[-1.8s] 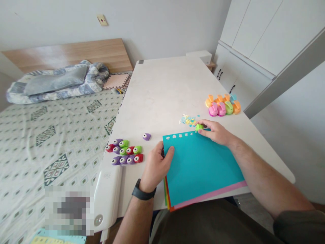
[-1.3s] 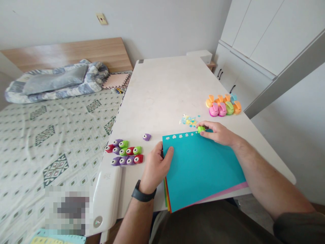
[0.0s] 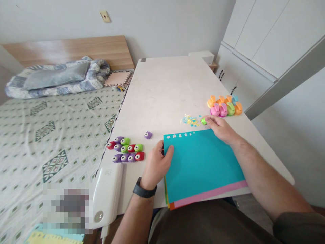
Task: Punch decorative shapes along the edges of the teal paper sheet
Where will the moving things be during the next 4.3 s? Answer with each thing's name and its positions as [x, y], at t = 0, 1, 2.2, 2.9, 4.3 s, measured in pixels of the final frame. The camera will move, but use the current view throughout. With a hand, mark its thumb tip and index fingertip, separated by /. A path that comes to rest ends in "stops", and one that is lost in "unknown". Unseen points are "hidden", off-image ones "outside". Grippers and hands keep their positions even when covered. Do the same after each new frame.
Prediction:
small green craft punch: [204, 121] [209, 117] [218, 118] stops
small purple craft punch: [148, 135] [148, 135] [148, 135] [148, 135] [157, 122]
right hand: [206, 119]/[201, 118] [208, 118]/[210, 112] [217, 120]/[217, 115] [218, 116]/[221, 113] [161, 121]/[160, 120]

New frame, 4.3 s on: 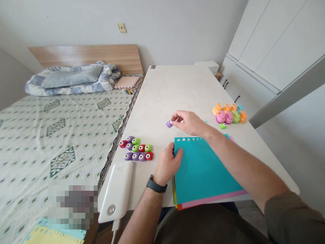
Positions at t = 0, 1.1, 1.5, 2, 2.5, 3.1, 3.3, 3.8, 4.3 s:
small purple craft punch: [169, 124] [210, 130] [208, 131] [209, 131] [209, 134] stops
left hand: [182, 148]/[178, 154] [184, 148]/[182, 151] stops
right hand: [173, 123]/[172, 123] [210, 135]/[205, 128] [210, 136]/[203, 128] [210, 135]/[203, 128] [210, 138]/[203, 131] [209, 141]/[202, 132] stops

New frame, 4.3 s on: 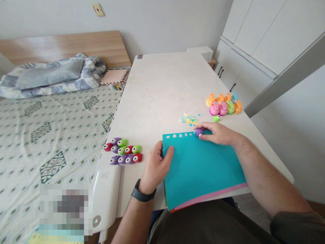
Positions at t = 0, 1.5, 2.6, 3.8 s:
small purple craft punch: [199, 131] [199, 132] [202, 120] [201, 119]
right hand: [200, 138]/[193, 130] [200, 137]/[195, 131] [202, 122]/[199, 117] [202, 119]/[198, 117]

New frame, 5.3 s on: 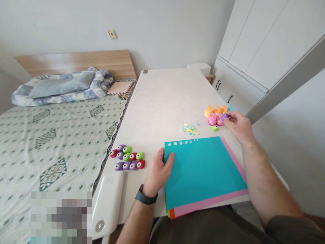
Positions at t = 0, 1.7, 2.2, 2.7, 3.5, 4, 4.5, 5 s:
small purple craft punch: [224, 117] [221, 128] stops
small green craft punch: [140, 156] [140, 156] [139, 151] [137, 146] [203, 133] [205, 133] [203, 135] [204, 136]
right hand: [223, 119]/[223, 114] [155, 148]/[152, 143] [139, 157]/[140, 156] [139, 146]/[140, 146] [206, 137]/[201, 129] [205, 140]/[201, 129] [205, 141]/[199, 131] [207, 142]/[199, 132]

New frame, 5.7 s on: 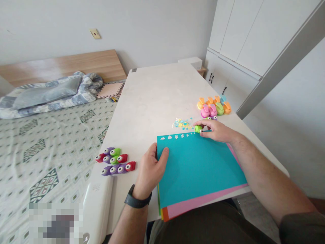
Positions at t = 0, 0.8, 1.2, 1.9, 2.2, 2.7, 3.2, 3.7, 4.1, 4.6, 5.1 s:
small green craft punch: [198, 129] [198, 133] [198, 134] stops
right hand: [201, 135]/[192, 125] [200, 139]/[193, 131] [199, 140]/[193, 133] [198, 142]/[192, 134] [199, 142]/[193, 136] stops

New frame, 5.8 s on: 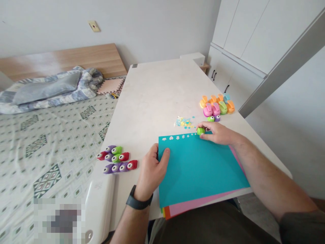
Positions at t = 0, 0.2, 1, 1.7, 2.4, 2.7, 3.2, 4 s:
small green craft punch: [201, 131] [201, 125] [196, 125] [196, 123] [198, 121] [205, 114] [228, 106] [223, 116]
right hand: [200, 137]/[196, 132] [200, 131]/[197, 125] [197, 124]/[193, 123] [196, 124]/[193, 121] [198, 122]/[195, 119] [204, 117]/[203, 109] [226, 110]/[226, 103] [224, 120]/[224, 113]

